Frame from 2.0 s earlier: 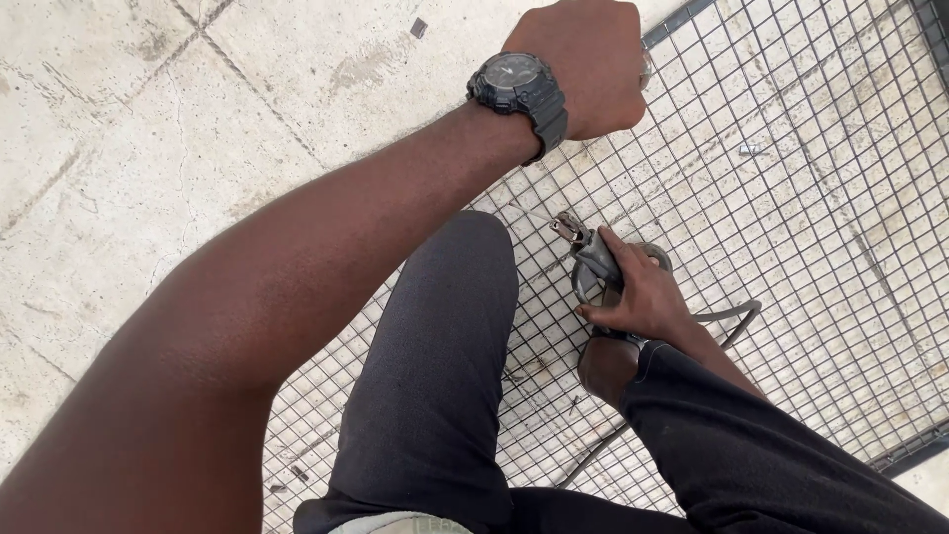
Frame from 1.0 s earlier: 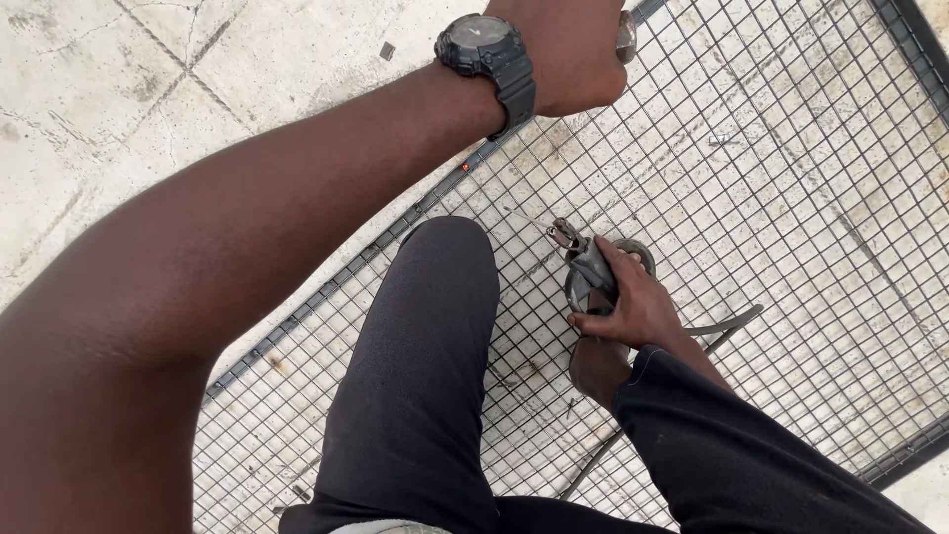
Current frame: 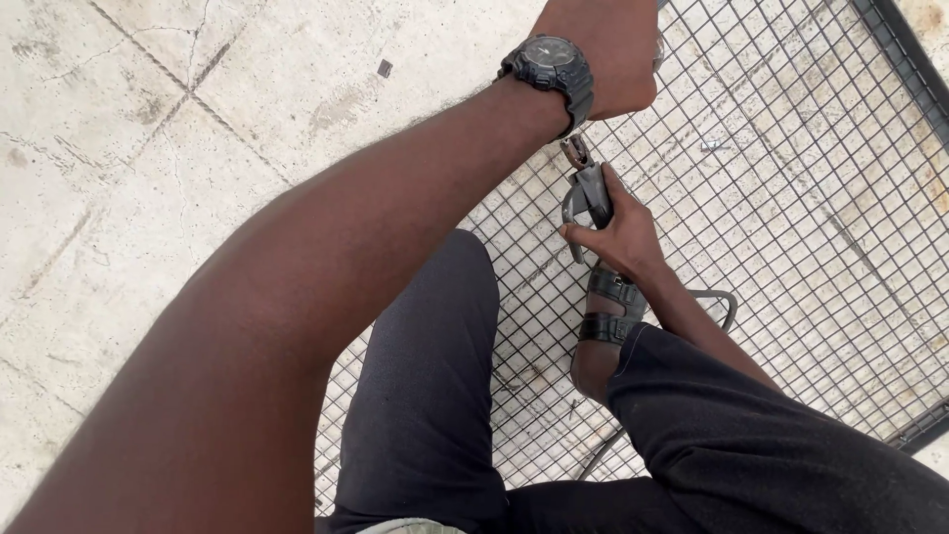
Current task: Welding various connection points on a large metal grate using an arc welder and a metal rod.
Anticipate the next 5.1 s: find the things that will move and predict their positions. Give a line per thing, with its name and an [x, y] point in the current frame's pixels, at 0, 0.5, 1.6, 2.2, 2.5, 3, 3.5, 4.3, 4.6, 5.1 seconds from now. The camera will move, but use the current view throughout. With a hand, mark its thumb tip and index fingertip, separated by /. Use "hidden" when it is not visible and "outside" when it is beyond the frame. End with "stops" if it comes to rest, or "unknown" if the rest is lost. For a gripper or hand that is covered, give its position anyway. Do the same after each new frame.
black welding electrode holder with cable: [589, 190] [574, 187] [576, 183] [584, 189] [611, 221] [593, 235] [603, 248] [616, 245] [639, 205] [626, 141]
thick steel chisel rod: [658, 52] [679, 68] [677, 54] [674, 54] [668, 42] [665, 47] [655, 22] outside outside outside
left hand: [630, 61]/[623, 48] [646, 68]/[635, 69] [641, 60]/[636, 58] [643, 60]/[632, 63] [639, 49]/[630, 55] [640, 53]/[636, 45] [637, 35]/[631, 20] [692, 12]/[679, 27] outside outside/[692, 6]
right hand: [564, 233]/[610, 169] [553, 228]/[594, 162] [556, 221]/[593, 160] [569, 233]/[594, 164] [593, 267]/[623, 196] [575, 284]/[614, 213] [583, 295]/[620, 223] [594, 294]/[633, 224] [613, 251]/[659, 183] [602, 177]/[648, 124]

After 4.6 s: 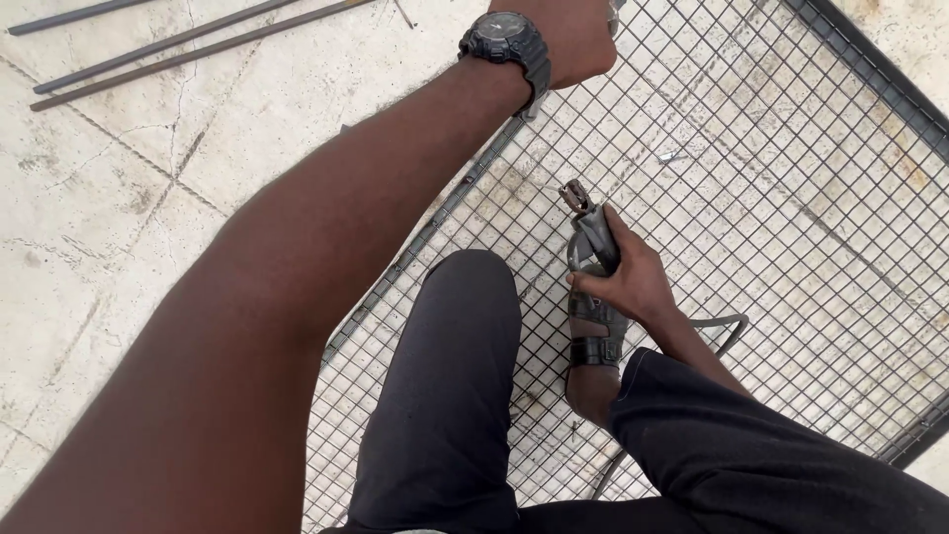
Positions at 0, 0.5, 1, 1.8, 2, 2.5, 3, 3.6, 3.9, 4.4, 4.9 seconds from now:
black welding electrode holder with cable: [593, 233] [574, 172] [571, 173] [571, 172] [567, 173] [584, 223] [663, 259] [815, 312] [801, 274] [832, 153] [882, 118]
thick steel chisel rod: [609, 21] [648, 23] [649, 23] [634, 21] [631, 21] [621, 20] [550, 85] [549, 105] [583, 68] outside outside
left hand: [587, 37]/[580, 43] [608, 37]/[602, 50] [614, 32]/[607, 42] [628, 35]/[622, 45] [630, 40]/[621, 54] [595, 34]/[588, 47] [592, 37]/[578, 29] [568, 73]/[555, 54] [614, 32]/[603, 16] outside outside
right hand: [573, 281]/[611, 208] [554, 210]/[594, 152] [552, 208]/[589, 152] [552, 206]/[588, 150] [549, 208]/[585, 149] [566, 269]/[602, 193] [639, 315]/[687, 234] [753, 335]/[844, 301] [752, 301]/[830, 259] [800, 185]/[862, 132] [855, 138]/[884, 107]

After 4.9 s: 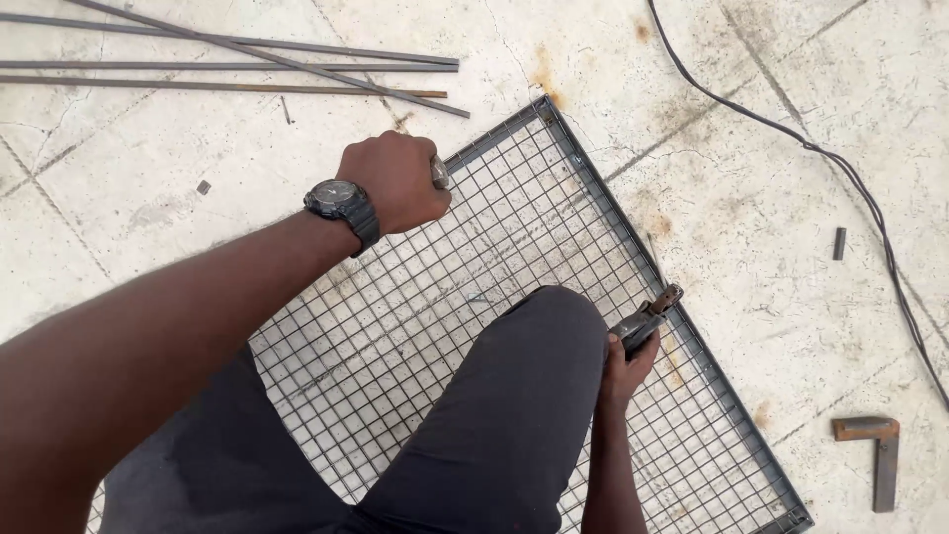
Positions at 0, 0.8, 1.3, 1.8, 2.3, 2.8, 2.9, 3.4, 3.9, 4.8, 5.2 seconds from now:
black welding electrode holder with cable: [641, 323] [675, 336] [810, 161] [486, 172] [468, 166] [460, 168] [461, 169] [460, 171] [459, 170] [517, 157] [518, 179]
thick steel chisel rod: [440, 175] [451, 202] [413, 200] [414, 172] [409, 180] [401, 180] [403, 180] [409, 188] [412, 188] [420, 177] [429, 160]
left hand: [438, 189]/[422, 176] [442, 222]/[431, 209] [436, 251]/[418, 241] [445, 215]/[418, 208] [436, 228]/[407, 214] [430, 226]/[401, 215] [433, 229]/[405, 218] [441, 241]/[411, 229] [441, 242]/[411, 229] [459, 225]/[425, 208] [450, 206]/[421, 193]
right hand: [614, 333]/[649, 314] [653, 334]/[696, 312] [765, 180]/[780, 157] [497, 209]/[482, 147] [490, 199]/[462, 148] [483, 203]/[452, 151] [483, 203]/[453, 151] [479, 206]/[454, 154] [484, 202]/[455, 149] [522, 197]/[521, 136] [521, 219]/[523, 160]

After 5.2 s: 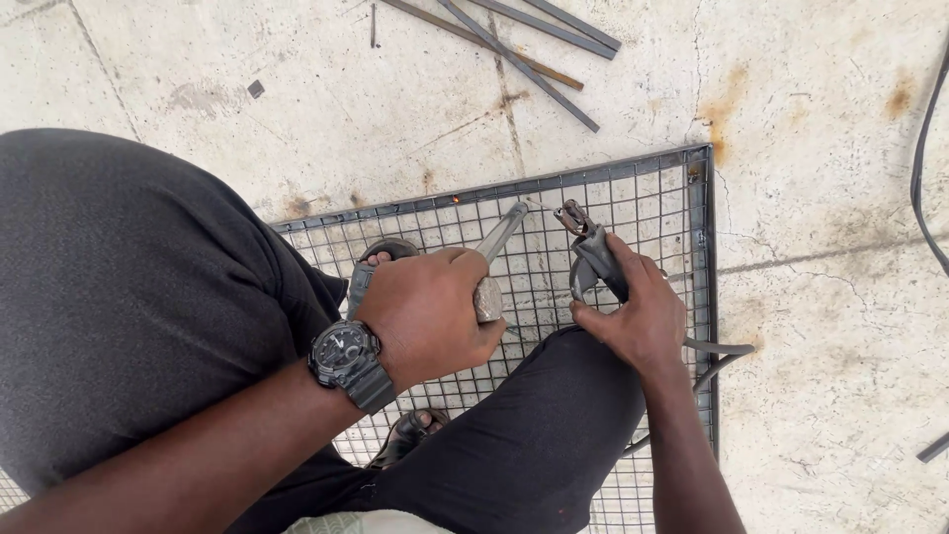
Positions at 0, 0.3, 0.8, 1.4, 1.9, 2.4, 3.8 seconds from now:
black welding electrode holder with cable: [596, 260] [620, 274] [688, 416] [677, 437] [691, 402] [691, 307] [720, 334]
thick steel chisel rod: [494, 246] [491, 263] [503, 281] [516, 279] [527, 276] [526, 287] [528, 274]
left hand: [494, 325]/[469, 284] [484, 345]/[467, 296] [489, 349]/[473, 308] [495, 350]/[483, 310] [500, 376]/[493, 324] [512, 399]/[506, 378] [521, 396]/[523, 364]
right hand: [577, 310]/[615, 237] [586, 319]/[646, 259] [626, 433]/[717, 410] [613, 454]/[702, 435] [628, 423]/[719, 395] [637, 344]/[715, 291] [672, 374]/[748, 313]

